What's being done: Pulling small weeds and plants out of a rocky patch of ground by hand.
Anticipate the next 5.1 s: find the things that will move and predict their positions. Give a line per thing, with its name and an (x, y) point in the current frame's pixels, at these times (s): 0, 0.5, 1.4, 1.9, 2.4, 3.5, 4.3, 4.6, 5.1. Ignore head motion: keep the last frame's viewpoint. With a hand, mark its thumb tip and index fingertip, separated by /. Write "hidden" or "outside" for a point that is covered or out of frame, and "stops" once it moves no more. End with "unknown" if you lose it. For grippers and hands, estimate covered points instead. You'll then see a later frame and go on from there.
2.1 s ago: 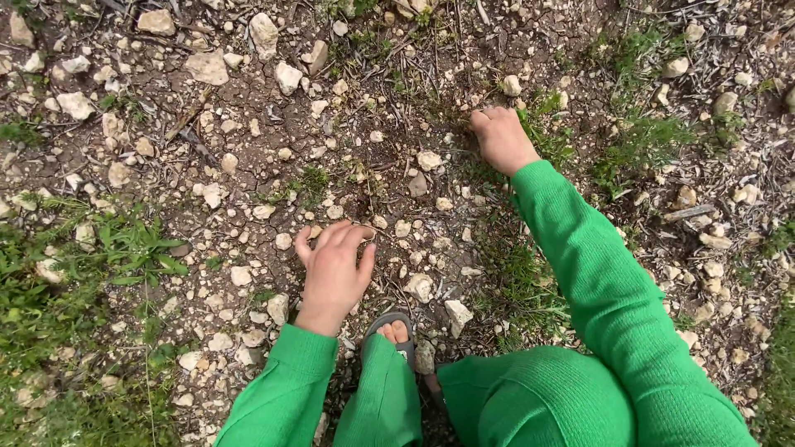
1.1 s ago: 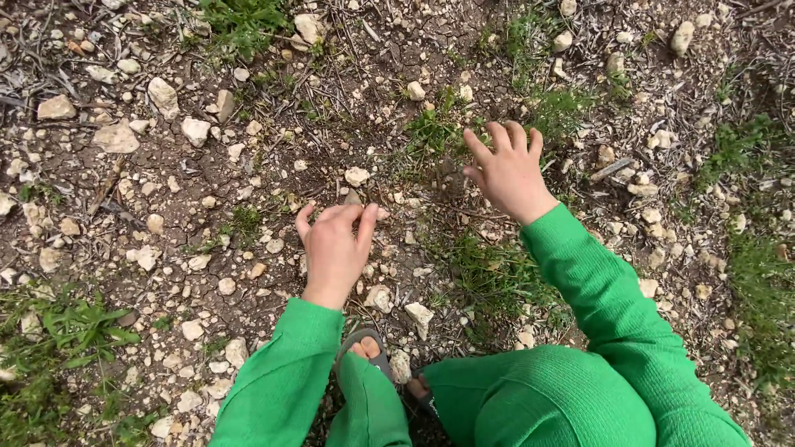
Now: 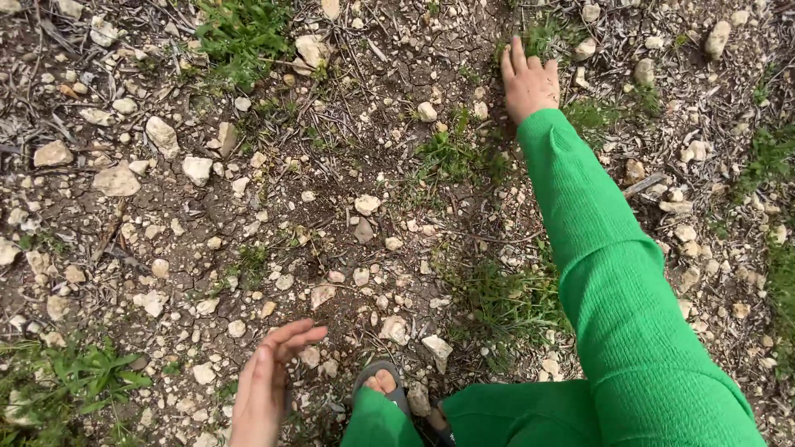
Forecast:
feathery green weed: (591, 118) (591, 118) (597, 134) (556, 165) (550, 155) (565, 204) (574, 214) stops
thin grassy weed tuft: (544, 35) (547, 54) hidden hidden hidden hidden hidden hidden hidden
small green weed with roots: hidden hidden hidden hidden hidden (561, 174) (561, 174) (543, 167) (565, 183)
left hand: (263, 342)/(309, 323) (259, 355)/(305, 337) (329, 352)/(365, 340) (345, 360)/(378, 340) (380, 355)/(407, 340) (442, 325)/(443, 308) (392, 283)/(390, 248) (401, 308)/(398, 282) (395, 313)/(394, 293)
right hand: (521, 83)/(506, 47) (539, 75)/(543, 81) (536, 146)/(563, 147) (567, 178)/(564, 188) (551, 155)/(535, 137) (560, 217)/(559, 226) (522, 205)/(532, 186) (532, 175)/(533, 149) (567, 183)/(569, 175)

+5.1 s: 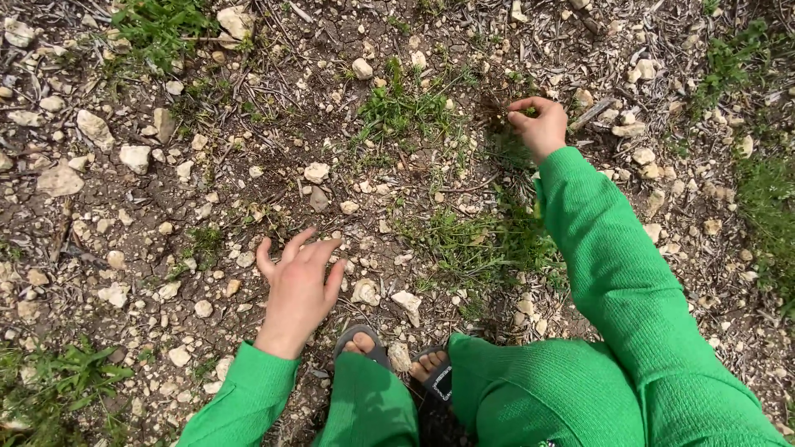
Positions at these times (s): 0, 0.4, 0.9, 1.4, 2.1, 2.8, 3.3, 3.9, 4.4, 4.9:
small green weed with roots: (507, 115) (473, 167) (438, 154) (437, 157) (433, 168) (430, 180) (430, 180) hidden hidden hidden
left hand: (339, 261)/(338, 242) (428, 213)/(407, 164) (361, 194)/(354, 169) (353, 203)/(353, 189) (458, 261)/(451, 183) (298, 163)/(328, 129) (240, 192)/(212, 132) outside outside outside
right hand: (512, 117)/(512, 108) (460, 182)/(460, 161) (447, 170)/(445, 163) (443, 172)/(444, 164) (436, 157)/(369, 167) (336, 211)/(311, 151) (461, 166)/(460, 156) (292, 88)/(289, 90) outside outside

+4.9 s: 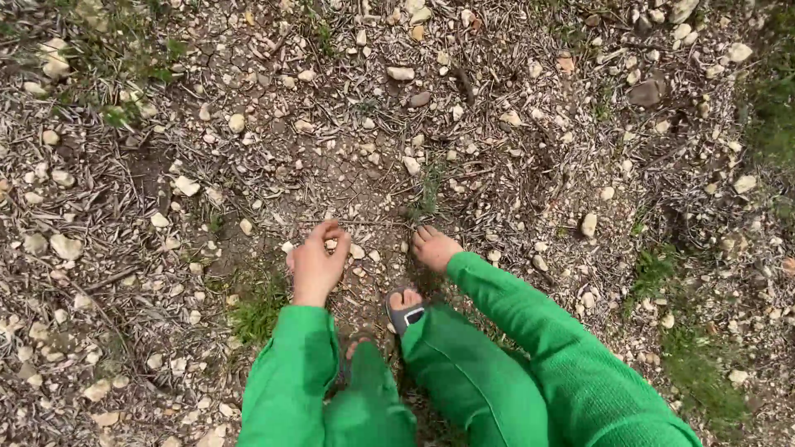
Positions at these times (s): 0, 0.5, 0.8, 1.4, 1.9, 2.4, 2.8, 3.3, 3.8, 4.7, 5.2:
long gray-green sprig: (429, 194) (434, 193) (421, 214) (437, 136) stops
short gray-green sprig: hidden hidden hidden (409, 209) (414, 204) (398, 212) (409, 140) stops
left hand: (347, 235)/(337, 224) (347, 210)/(347, 198) (357, 235)/(356, 224) (347, 249)/(347, 237) (343, 246)/(343, 235) (359, 231)/(360, 225) (322, 221)/(319, 214) (332, 230)/(331, 211) (368, 243)/(370, 228) (162, 289)/(138, 282) (212, 318)/(196, 306)
right hand: (420, 248)/(416, 242) (434, 222)/(432, 220) (440, 226)/(448, 231) (410, 215)/(411, 209) (428, 216)/(428, 214) (403, 221)/(399, 218) (419, 234)/(421, 224) (444, 241)/(443, 241) (417, 221)/(414, 211) (407, 206)/(419, 206) (345, 217)/(346, 213)

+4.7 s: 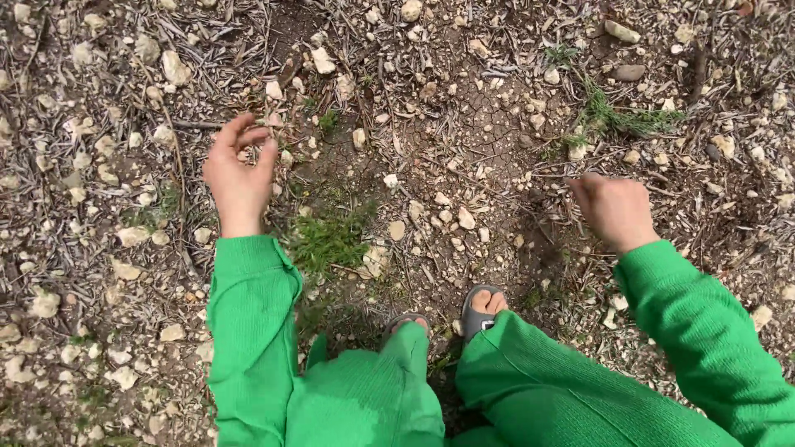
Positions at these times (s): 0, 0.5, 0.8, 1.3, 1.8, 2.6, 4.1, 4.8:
tiny green seedling: (328, 123) (328, 123) (328, 123) (329, 115) (352, 131) hidden hidden hidden
small narrow-leaved weed: hidden (354, 219) (354, 219) (354, 219) (354, 219) (334, 204) (351, 129) (333, 109)
left hand: (269, 144)/(248, 120) (293, 212)/(282, 190) (260, 201)/(249, 182) (232, 246)/(230, 233) (297, 189)/(292, 167) (275, 185)/(252, 156) (274, 180)/(268, 160) (279, 178)/(275, 162)
right hand: (573, 187)/(586, 194) (503, 162)/(506, 158) (397, 155)/(373, 135) (342, 120)/(341, 120) (364, 134)/(362, 134) (331, 205)/(335, 194) (372, 139)/(361, 104) (380, 224)/(391, 231)

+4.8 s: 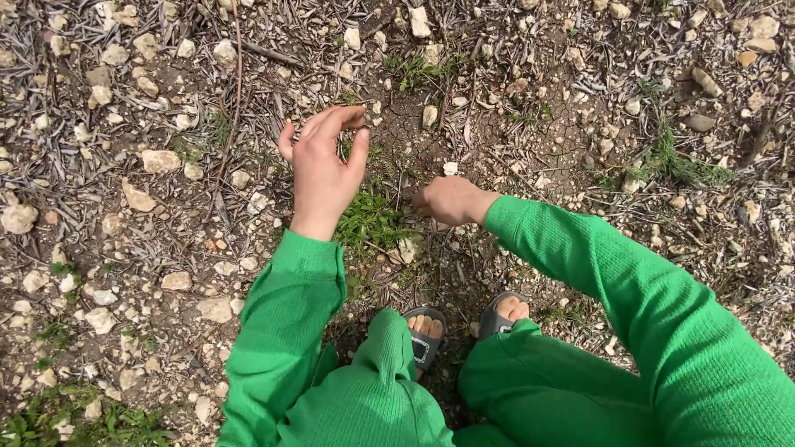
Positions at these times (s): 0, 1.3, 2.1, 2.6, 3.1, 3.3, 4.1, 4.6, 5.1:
large leafy weed with taproot: (370, 221) (370, 221) (341, 224) (345, 222) (353, 219) (346, 216) (349, 223) (355, 233) (471, 136)
small thin-stemmed weed: (416, 202) (449, 73) (447, 62) stops
left hand: (362, 132)/(363, 113) (322, 145)/(315, 120) (268, 154)/(249, 123) (266, 159)/(247, 129) (274, 144)/(258, 114) (285, 144)/(270, 113) (277, 150)/(261, 119) (300, 127)/(280, 93) (311, 123)/(298, 96)
right hand: (422, 206)/(430, 216) (447, 94)/(461, 97) (358, 210)/(360, 188) (356, 216)/(381, 226) (377, 223)/(396, 219) (352, 243)/(379, 230) (367, 239)/(384, 234) (371, 250)/(387, 245) (483, 156)/(498, 170)

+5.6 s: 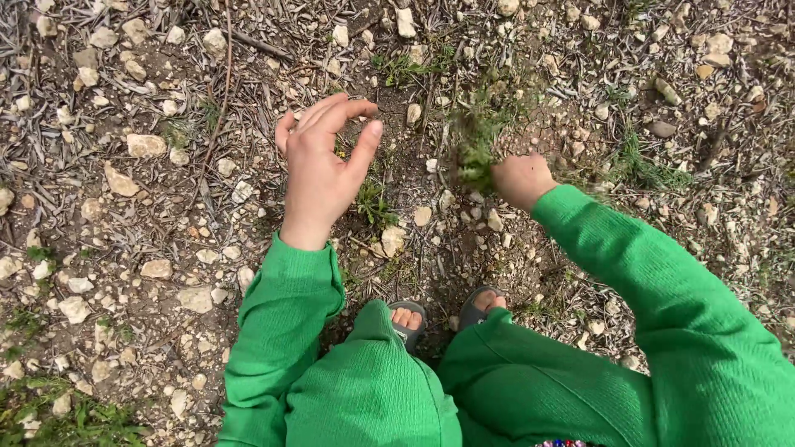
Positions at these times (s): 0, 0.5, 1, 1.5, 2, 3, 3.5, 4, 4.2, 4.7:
large leafy weed with taproot: (476, 155) (487, 180) (487, 188) (494, 161) (502, 152) (505, 114) stops
small dark leafy weed: (374, 205) (374, 205) (374, 205) (374, 205) (374, 205) hidden hidden (372, 200) (421, 174) (467, 153)
left hand: (375, 125)/(372, 112) (354, 117)/(355, 103) (403, 120)/(403, 109) (480, 182)/(475, 162) (441, 147)/(441, 134) (397, 86)/(440, 81) (364, 114)/(362, 130) (331, 118)/(334, 149) (329, 111)/(329, 139) (396, 110)/(389, 107)
right hand: (507, 183)/(512, 190) (516, 188)/(518, 190) (501, 197)/(512, 204) (498, 193)/(503, 211) (516, 171)/(524, 187) (429, 178)/(415, 104) (375, 226)/(353, 209) (388, 209)/(395, 201) (412, 195)/(417, 186) (422, 209)/(419, 172)

